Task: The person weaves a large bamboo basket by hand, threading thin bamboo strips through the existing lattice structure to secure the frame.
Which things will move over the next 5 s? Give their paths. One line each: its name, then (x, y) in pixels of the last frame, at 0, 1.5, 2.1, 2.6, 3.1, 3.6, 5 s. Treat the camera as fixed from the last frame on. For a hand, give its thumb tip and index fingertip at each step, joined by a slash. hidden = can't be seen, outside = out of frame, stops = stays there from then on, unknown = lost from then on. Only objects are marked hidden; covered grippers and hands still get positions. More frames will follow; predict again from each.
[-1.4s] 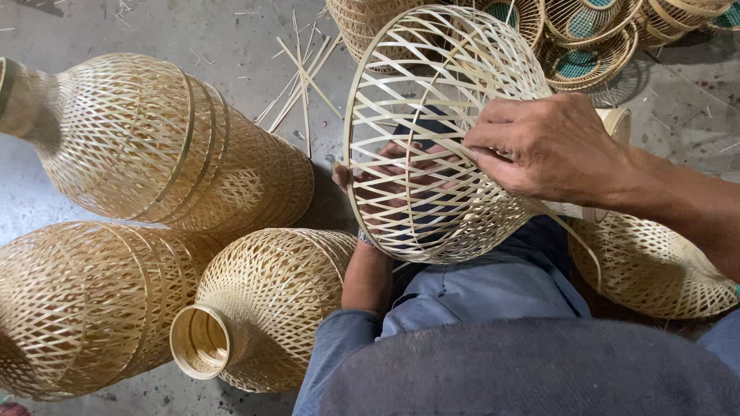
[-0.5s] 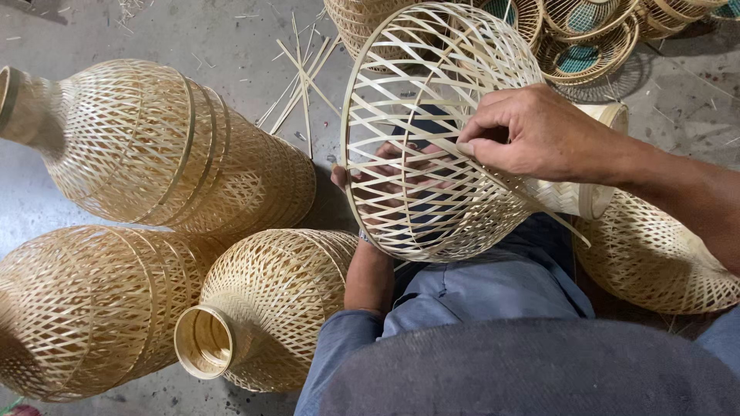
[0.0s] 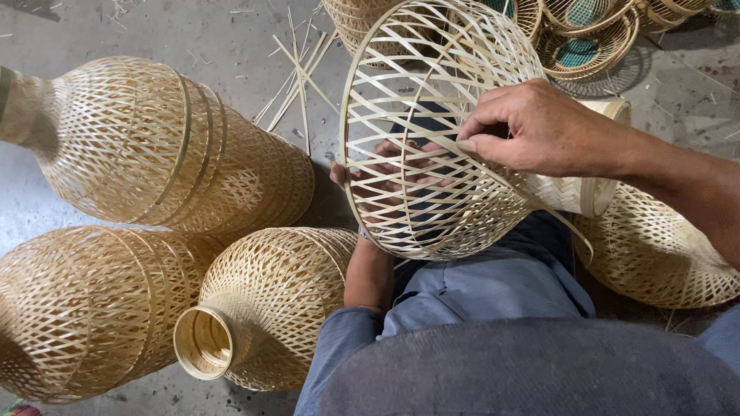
thin bamboo strip: (497, 179) (543, 206) (525, 187) (526, 179) (531, 185) (531, 181) (489, 141)
left hand: (332, 164)/(393, 142) (336, 158)/(398, 134) (338, 156)/(418, 131) (339, 157)/(404, 136) (340, 154)/(408, 137) (336, 151)/(400, 135) (333, 153)/(397, 131)
right hand: (472, 147)/(469, 144) (466, 151)/(459, 142) (475, 145)/(463, 142) (478, 150)/(465, 143) (478, 150)/(473, 145) (480, 144)/(469, 139) (495, 154)/(487, 135)

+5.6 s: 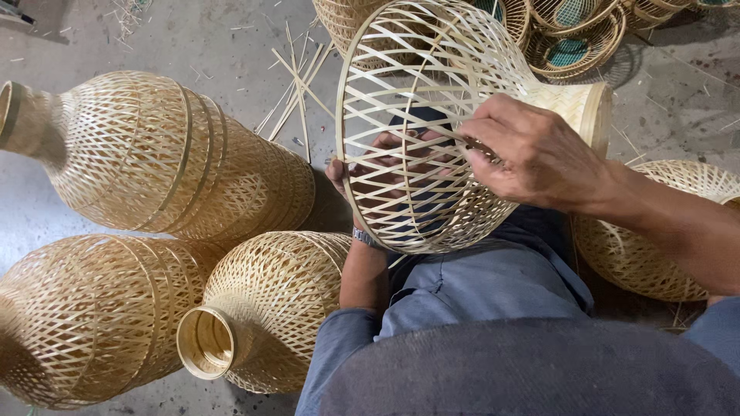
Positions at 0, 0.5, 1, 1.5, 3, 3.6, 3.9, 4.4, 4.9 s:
open-lattice bamboo basket: (453, 127) (455, 125) (458, 126) (457, 126) (470, 141) (473, 133) (479, 128) (483, 124) (483, 123)
thin bamboo strip: (476, 147) (485, 157) (447, 137) (446, 147) hidden (566, 168) hidden hidden hidden
left hand: (334, 161)/(387, 138) (333, 160)/(389, 139) (339, 164)/(410, 123) (339, 167)/(412, 119) (353, 168)/(411, 131) (377, 117)/(390, 87) (389, 128)/(398, 96) stops
right hand: (472, 153)/(462, 133) (470, 150)/(456, 139) (436, 146)/(441, 125) (431, 152)/(433, 133) (399, 94)/(422, 96) (393, 101)/(403, 93) (400, 106)/(414, 100) (421, 109)/(424, 102) (425, 108)/(425, 105)

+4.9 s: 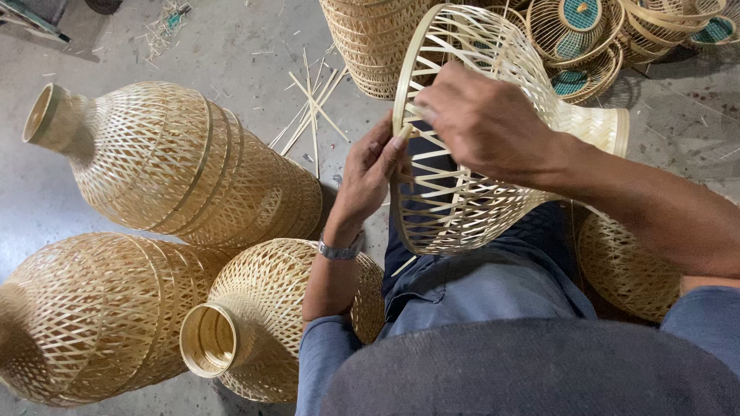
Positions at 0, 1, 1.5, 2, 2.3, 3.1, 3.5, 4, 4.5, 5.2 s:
open-lattice bamboo basket: (488, 132) (462, 141) (466, 140) (472, 139) (470, 138) (464, 131) stops
thin bamboo strip: hidden (548, 164) (553, 163) (557, 163) (561, 160) (506, 165) (461, 156) (457, 148) stops
left hand: (401, 136)/(406, 107) (377, 116)/(379, 91) (377, 110)/(380, 91) (382, 115)/(382, 89) (382, 116)/(383, 91) (365, 101)/(360, 66) (366, 99)/(358, 67) (368, 101)/(359, 66) (394, 123)/(360, 65) (371, 118)/(355, 65)
right hand: (434, 116)/(434, 114) (505, 186)/(513, 142) (515, 189)/(519, 142) (513, 190)/(520, 140) (516, 183)/(525, 138) (490, 160)/(496, 147) (457, 165)/(461, 150) (438, 171)/(439, 145) (436, 176)/(434, 148) (434, 179)/(426, 147)

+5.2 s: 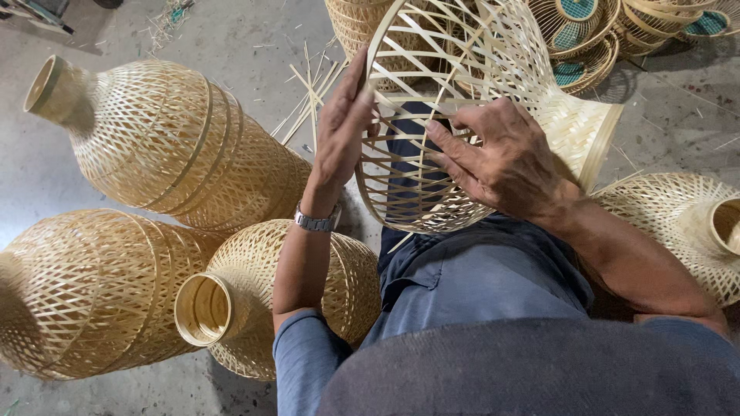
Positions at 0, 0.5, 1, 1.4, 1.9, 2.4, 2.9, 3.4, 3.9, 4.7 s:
open-lattice bamboo basket: (472, 111) (464, 112) (453, 103) stops
thin bamboo strip: (460, 133) (527, 140) (484, 151) (476, 141) (469, 141) (464, 130) (462, 130) (446, 123) (440, 121) (474, 129)
left hand: (377, 100)/(362, 48) (367, 82)/(359, 47) (332, 71)/(329, 42) (327, 68)/(324, 40) (329, 68)/(326, 40) (331, 68)/(326, 41) (331, 68)/(325, 41) (333, 70)/(328, 41) (332, 71)/(328, 42) (324, 77)/(326, 47)
right hand: (438, 164)/(431, 130) (486, 136)/(503, 106) (485, 170)/(490, 145) (489, 151)/(482, 132) (485, 136)/(487, 145) (483, 134)/(473, 117) (480, 139)/(471, 131) (449, 135)/(451, 122) (441, 137)/(443, 123) (470, 122)/(483, 119)

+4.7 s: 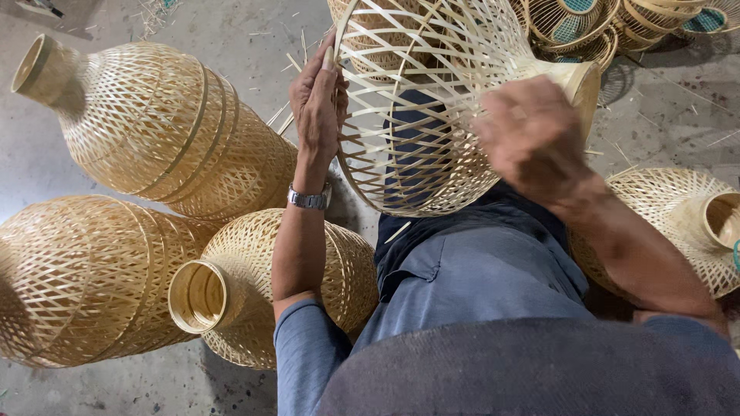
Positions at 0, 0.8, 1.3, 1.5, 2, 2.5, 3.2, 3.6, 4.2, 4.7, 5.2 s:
open-lattice bamboo basket: (453, 97) (498, 78) (495, 89) (498, 84) (502, 73) (496, 74) (506, 93) (511, 99) (486, 122) (483, 126) (481, 125)
thin bamboo strip: (480, 121) (546, 116) (544, 123) (553, 118) (551, 107) (540, 109) (536, 111) (553, 106) (514, 90) (528, 82) (590, 47)
left hand: (328, 66)/(330, 34) (364, 125)/(364, 79) (377, 117)/(369, 86) (378, 114)/(366, 84) (371, 122)/(361, 88) (371, 124)/(368, 95) (377, 130)/(378, 110) (383, 137)/(336, 96) (469, 58)/(463, 28) (468, 58)/(463, 38) (470, 58)/(464, 37)
right hand: (476, 114)/(490, 111) (617, 88)/(605, 105) (611, 86)/(607, 102) (618, 84)/(621, 99) (609, 78)/(620, 94) (580, 78)/(601, 97) (582, 54)/(604, 76) (556, 53)/(568, 17) (537, 65)/(525, 61) (529, 100)/(514, 101) (539, 102)/(543, 109)

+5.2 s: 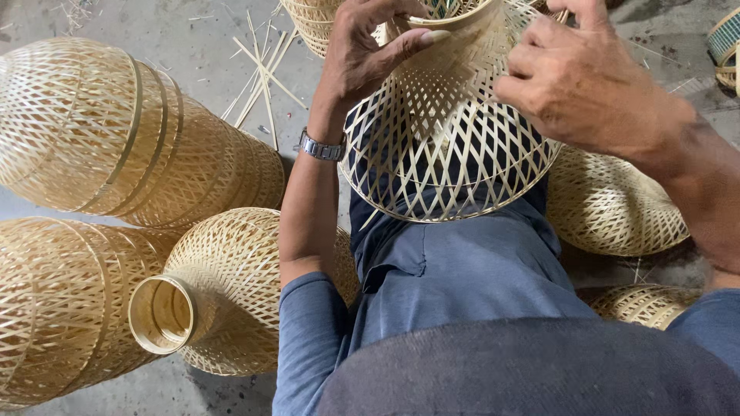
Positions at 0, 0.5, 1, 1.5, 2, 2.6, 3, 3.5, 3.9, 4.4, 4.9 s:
open-lattice bamboo basket: (451, 110) (452, 113) (450, 113) (445, 114) (445, 116) (445, 98) (461, 77) (503, 73) (503, 84) stops
thin bamboo strip: (560, 18) (614, 30) (592, 13) (588, 65) (580, 89) (567, 73) hidden hidden hidden hidden hidden
left hand: (434, 37)/(426, 13) (433, 39)/(424, 12) (435, 42)/(421, 13) (433, 40)/(417, 12) (433, 44)/(420, 17) (401, 35)/(389, 17) (382, 32)/(371, 19) (401, 62)/(384, 48) (443, 77)/(393, 0) (447, 76)/outside (455, 82)/outside
right hand: (510, 82)/(513, 88) (497, 81)/(503, 82) (490, 88)/(504, 85) (492, 93)/(505, 103) (485, 90)/(495, 100) (588, 61)/(585, 62) (614, 95)/(652, 48) (622, 60)/(639, 34) (619, 90)/(628, 69) (489, 102)/(489, 72) (479, 113)/(481, 69)

